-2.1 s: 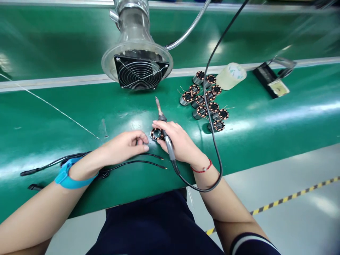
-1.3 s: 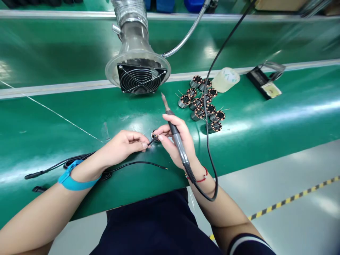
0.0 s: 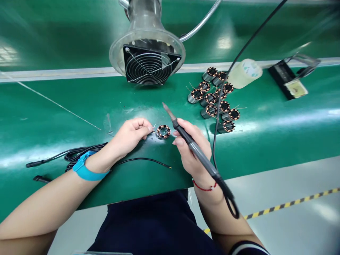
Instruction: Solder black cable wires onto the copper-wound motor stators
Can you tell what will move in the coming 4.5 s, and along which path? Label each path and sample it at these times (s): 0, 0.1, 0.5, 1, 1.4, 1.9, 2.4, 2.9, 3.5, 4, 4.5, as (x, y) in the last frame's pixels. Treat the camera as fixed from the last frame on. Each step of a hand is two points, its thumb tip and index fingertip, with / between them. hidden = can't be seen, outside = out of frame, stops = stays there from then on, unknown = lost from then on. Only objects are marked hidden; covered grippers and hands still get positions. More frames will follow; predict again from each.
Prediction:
soldering iron: (192, 145) (195, 149) (202, 158) (200, 155) (187, 144) (168, 131) (170, 130) (172, 131) (172, 132) (191, 146) (208, 166)
thin silver solder wire: (56, 103) (56, 103) (56, 103) (56, 103) (56, 103) (56, 103) (56, 103) (67, 77) (67, 91) (73, 95) (83, 102)
left hand: (154, 128)/(150, 132) (153, 128)/(149, 132) (153, 128)/(150, 131) (153, 128)/(150, 130) (154, 127)/(151, 131) (153, 128)/(150, 130) (149, 126)/(146, 126) (150, 129)/(151, 129) (146, 129)/(147, 130) (149, 132)/(149, 133) (149, 134)/(149, 134)
right hand: (176, 138)/(177, 121) (178, 142)/(179, 130) (179, 146)/(175, 139) (181, 146)/(178, 136) (171, 138)/(172, 118) (160, 126)/(151, 113) (156, 128)/(155, 109) (156, 128)/(158, 109) (159, 127)/(155, 110) (176, 139)/(176, 125) (185, 154)/(183, 147)

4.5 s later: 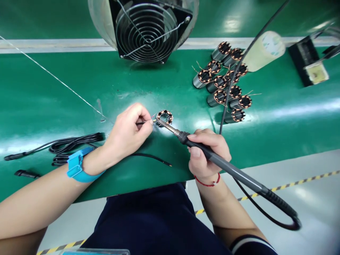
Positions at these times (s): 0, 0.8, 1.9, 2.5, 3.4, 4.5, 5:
soldering iron: (220, 162) (213, 155) (174, 123) (180, 124) (200, 146) (213, 168) (200, 141)
bundled black cable: (69, 144) (69, 144) (61, 147) (59, 148) (66, 146) (70, 145) (68, 147)
thin silver solder wire: (56, 78) (58, 84) (31, 73) (35, 46) (53, 75) (66, 83) (60, 79)
left hand: (148, 123)/(148, 123) (148, 123)/(147, 123) (151, 116)/(150, 118) (150, 119)/(156, 122) (148, 121)/(151, 124) stops
right hand: (191, 147)/(188, 139) (191, 143)/(189, 131) (161, 119)/(157, 98) (160, 119)/(161, 98) (178, 135)/(179, 120) (181, 150)/(185, 143) (176, 128)/(170, 108)

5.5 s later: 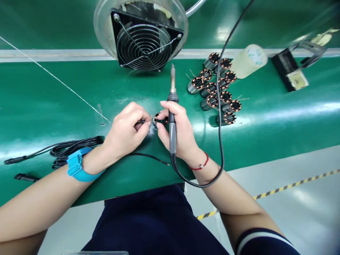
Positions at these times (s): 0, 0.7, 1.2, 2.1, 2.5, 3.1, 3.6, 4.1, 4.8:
soldering iron: (173, 126) (167, 124) (167, 125) (191, 120) (214, 110) (186, 128) (198, 125) (162, 134) (164, 139)
copper-wound motor stator: (160, 120) (159, 120) (158, 124) (134, 100) stops
copper-wound motor stator: (209, 103) (209, 103) (209, 103) (209, 103) (209, 108) (175, 124) (160, 126) (152, 131) (153, 135)
copper-wound motor stator: (225, 98) (225, 98) (225, 98) (225, 98) (221, 103) (216, 111) (211, 119) (211, 122) (211, 122)
bundled black cable: (68, 148) (56, 149) (56, 150) (91, 138) (61, 145) stops
thin silver solder wire: (57, 79) (16, 75) (16, 75) (3, 57) outside hidden outside outside (1, 73)
left hand: (146, 121)/(150, 124) (148, 121)/(144, 123) (154, 125)/(150, 127) (121, 94)/(121, 89) (105, 106)/(107, 116) (145, 123)/(143, 130) (145, 127)/(144, 132) (142, 126)/(140, 132) (133, 123)/(130, 126)
right hand: (160, 124)/(159, 103) (156, 127)/(154, 104) (158, 129)/(153, 108) (186, 111)/(178, 99) (209, 110)/(207, 102) (184, 130)/(171, 113) (190, 126)/(187, 111) (156, 137)/(145, 123) (154, 143)/(147, 128)

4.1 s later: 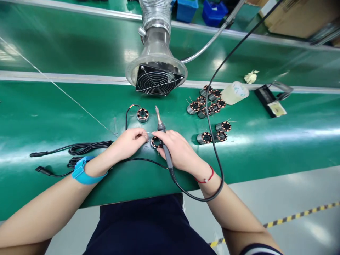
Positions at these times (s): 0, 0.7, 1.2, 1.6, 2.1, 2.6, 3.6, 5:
soldering iron: (165, 145) (166, 150) (166, 148) (169, 144) (170, 147) (186, 146) (182, 154) (191, 165)
copper-wound motor stator: (157, 142) (156, 146) (157, 144) (160, 140) (161, 141) (166, 139) (162, 138) (162, 138)
bundled black cable: (75, 163) (75, 163) (75, 163) (75, 163) (75, 163) (86, 162) (83, 164) (77, 161)
thin silver solder wire: (58, 87) (70, 98) stops
left hand: (149, 137)/(147, 142) (142, 134)/(139, 137) (153, 143)/(151, 145) (155, 144)/(152, 148) (147, 134)/(143, 139) (158, 154)/(153, 156) (156, 143)/(153, 151) (150, 141)/(147, 142)
right hand: (160, 147)/(152, 135) (157, 153)/(153, 140) (157, 151)/(154, 136) (159, 144)/(160, 129) (164, 147)/(159, 135) (175, 140)/(175, 125) (161, 149)/(170, 130) (174, 155)/(177, 143)

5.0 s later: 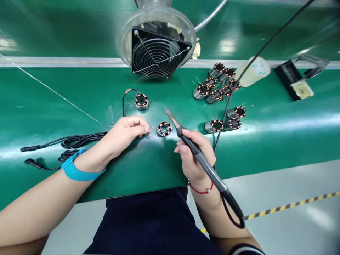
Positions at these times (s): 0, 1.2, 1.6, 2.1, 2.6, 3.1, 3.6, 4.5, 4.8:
soldering iron: (201, 158) (198, 161) (184, 137) (174, 128) (176, 131) (185, 134) (207, 174) (199, 168) (194, 156)
thin silver solder wire: (53, 91) (53, 91) (53, 91) (53, 91) (56, 73) (61, 73) (80, 82) (82, 86) (79, 84)
left hand: (151, 131)/(148, 133) (151, 128)/(149, 132) (152, 129)/(150, 132) (149, 125)/(146, 124) (149, 122)/(148, 125) (147, 127)/(147, 131) (148, 130)/(149, 133) (148, 129)/(150, 132) (149, 128)/(150, 130)
right hand: (180, 147)/(183, 132) (179, 148)/(179, 137) (164, 126)/(158, 110) (162, 126)/(158, 105) (157, 128)/(159, 107) (171, 124)/(171, 104) (180, 158)/(181, 150) (178, 153)/(182, 142) (174, 145)/(176, 125)

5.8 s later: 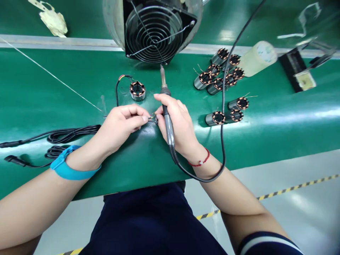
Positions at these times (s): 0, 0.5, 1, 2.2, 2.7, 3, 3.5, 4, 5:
soldering iron: (168, 123) (175, 127) (179, 128) (209, 172) (209, 171) (211, 174) (192, 136) (175, 128) (174, 131)
bundled black cable: (57, 152) (55, 154) (54, 154) (70, 150) (69, 151) (68, 151) (62, 154) (63, 153) (70, 152)
thin silver solder wire: (54, 76) (45, 58) (58, 51) (79, 72) (78, 71) (76, 71) (66, 60) (64, 52) (80, 63)
left hand: (148, 120)/(149, 121) (148, 116)/(149, 117) (148, 120)/(152, 124) (147, 124)/(151, 127) (147, 123)/(151, 128) (148, 123)/(150, 127) (148, 123)/(150, 126) (149, 121)/(153, 122) (153, 123)/(156, 123)
right hand: (160, 116)/(153, 100) (157, 122)/(156, 101) (158, 122)/(160, 101) (182, 158)/(184, 146) (183, 158)/(187, 145) (183, 159)/(185, 147) (168, 128)/(162, 111) (165, 122)/(156, 109) (164, 124)/(155, 112)

